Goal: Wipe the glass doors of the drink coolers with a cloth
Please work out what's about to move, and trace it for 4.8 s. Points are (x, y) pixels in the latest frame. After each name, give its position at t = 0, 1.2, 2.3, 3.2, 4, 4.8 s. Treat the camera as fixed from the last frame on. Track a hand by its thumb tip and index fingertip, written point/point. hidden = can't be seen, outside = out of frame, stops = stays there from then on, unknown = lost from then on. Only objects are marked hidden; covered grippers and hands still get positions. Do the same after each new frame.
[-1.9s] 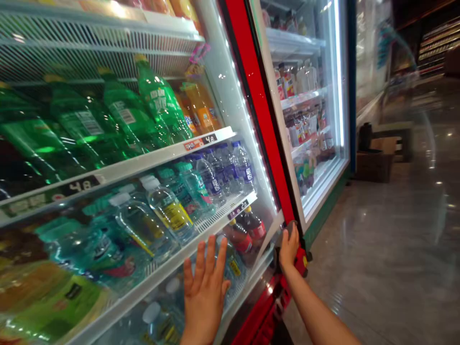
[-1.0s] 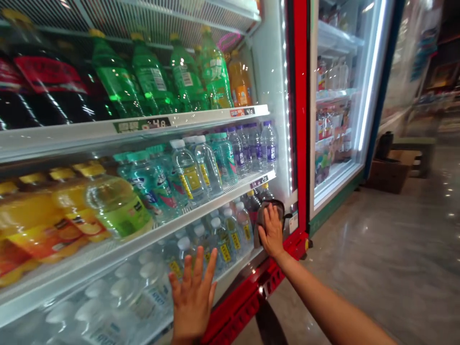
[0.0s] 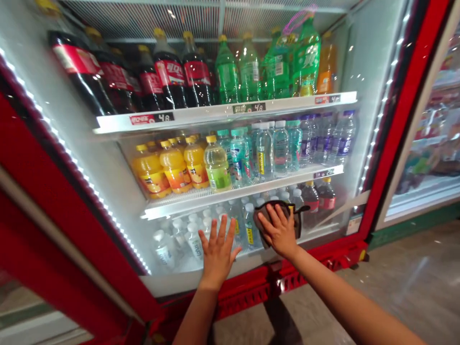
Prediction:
dark gray cleaning cloth: (277, 222) (200, 249) (169, 294) (207, 255) (248, 241) (290, 242)
left hand: (242, 247)/(234, 222) (168, 274)/(137, 250) (147, 342)/(117, 317) (172, 305)/(150, 282) (210, 277)/(199, 254) (245, 260)/(241, 238)
right hand: (265, 228)/(257, 216) (185, 260)/(158, 257) (154, 322)/(127, 331) (195, 269)/(176, 261) (236, 254)/(223, 245) (280, 248)/(268, 240)

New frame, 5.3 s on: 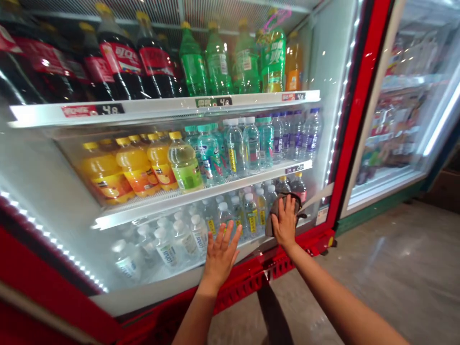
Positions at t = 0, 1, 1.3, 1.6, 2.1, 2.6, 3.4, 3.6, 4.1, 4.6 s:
dark gray cleaning cloth: (285, 215) (322, 196) (320, 230) (296, 240) (252, 230) (134, 263) (128, 318) (149, 320) (211, 290) (257, 262)
left hand: (238, 249)/(241, 230) (254, 241)/(259, 223) (252, 242)/(257, 225) (239, 249)/(243, 233) (203, 270)/(201, 248) (125, 309)/(101, 283) outside outside (164, 326)/(162, 296) (212, 283)/(221, 267)
right hand: (274, 215)/(281, 199) (319, 189)/(330, 180) (322, 217)/(334, 211) (299, 231)/(315, 230) (241, 229)/(256, 214) (120, 279)/(69, 282) outside outside (208, 307)/(187, 325) (260, 274)/(240, 283)

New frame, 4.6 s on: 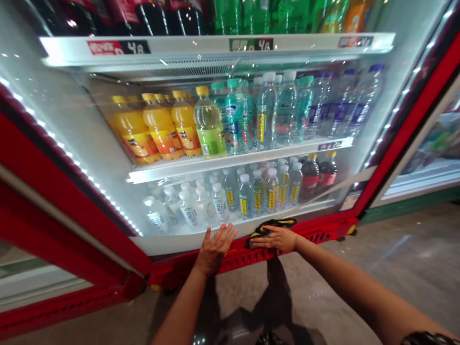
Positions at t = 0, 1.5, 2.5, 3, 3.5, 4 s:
dark gray cleaning cloth: (270, 233) (345, 205) (302, 142) (251, 137) (23, 109) hidden
left hand: (227, 243)/(237, 231) (280, 218)/(289, 204) (254, 209)/(262, 192) (198, 216)/(176, 188) (134, 193)/(51, 167) outside
right hand: (272, 243)/(253, 247) (353, 188)/(364, 186) (289, 140)/(306, 112) (224, 150)/(218, 122) outside unknown

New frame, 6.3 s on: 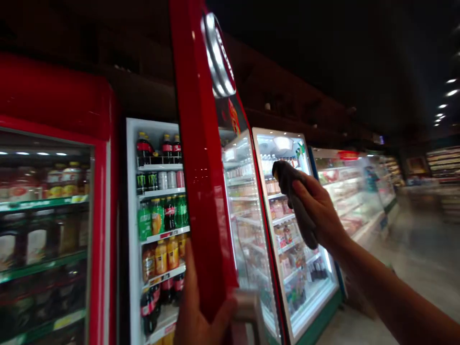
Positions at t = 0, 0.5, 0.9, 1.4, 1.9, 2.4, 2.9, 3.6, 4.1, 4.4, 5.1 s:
dark gray cleaning cloth: (295, 198) (318, 181) (331, 172) (343, 163) (347, 108) (333, 132) (320, 141) (318, 138) (276, 158) (313, 148) (261, 163)
red-framed glass cooler door: (230, 206) (303, 184) (315, 186) (309, 174) (298, 181) stops
left hand: (226, 287)/(186, 251) (433, 290)/(392, 232) (341, 225)/(339, 203) (308, 188)/(303, 176) (307, 189)/(306, 180) (296, 175)/(290, 166) (294, 176)/(286, 168) (277, 180)/(271, 173) (276, 183)/(268, 175) (276, 184)/(268, 177) (266, 191)/(257, 185)

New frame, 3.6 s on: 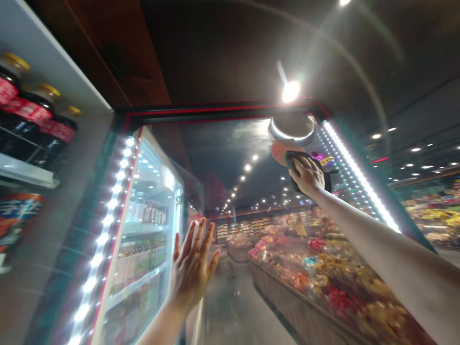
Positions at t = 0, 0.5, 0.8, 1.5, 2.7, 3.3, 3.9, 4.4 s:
dark gray cleaning cloth: (309, 172) (222, 193) (299, 184) (152, 204) (155, 199) (227, 182) (276, 177) (250, 162)
left hand: (215, 250)/(213, 225) (201, 260)/(191, 234) (201, 264)/(188, 239) (134, 311)/(107, 285) (77, 341)/(50, 313) (105, 314)/(78, 286) (156, 278)/(138, 252) (231, 237)/(224, 213)
right hand: (288, 170)/(289, 160) (206, 199)/(203, 185) (281, 172)/(289, 165) (119, 221)/(121, 203) (121, 212)/(125, 198) (200, 178)/(208, 165) (250, 173)/(255, 159) (234, 168)/(231, 155)

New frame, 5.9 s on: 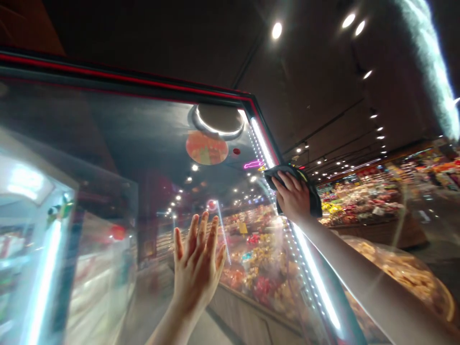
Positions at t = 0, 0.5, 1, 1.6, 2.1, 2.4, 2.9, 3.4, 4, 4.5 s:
dark gray cleaning cloth: (295, 191) (280, 163) (274, 199) (252, 201) (228, 199) (237, 220) (194, 246) (163, 276) (124, 290) outside
left hand: (218, 247)/(221, 223) (219, 245)/(221, 221) (223, 250)/(225, 225) (208, 263)/(213, 234) (169, 278)/(175, 244) (134, 299)/(149, 259) (73, 344)/(99, 292) outside/(19, 320) outside outside
right hand: (278, 191)/(270, 179) (267, 165)/(262, 155) (259, 201)/(254, 189) (236, 205)/(234, 189) (210, 198)/(212, 181) (217, 222)/(212, 204) (171, 251)/(158, 235) (138, 286)/(116, 270) (83, 311)/(64, 289) outside

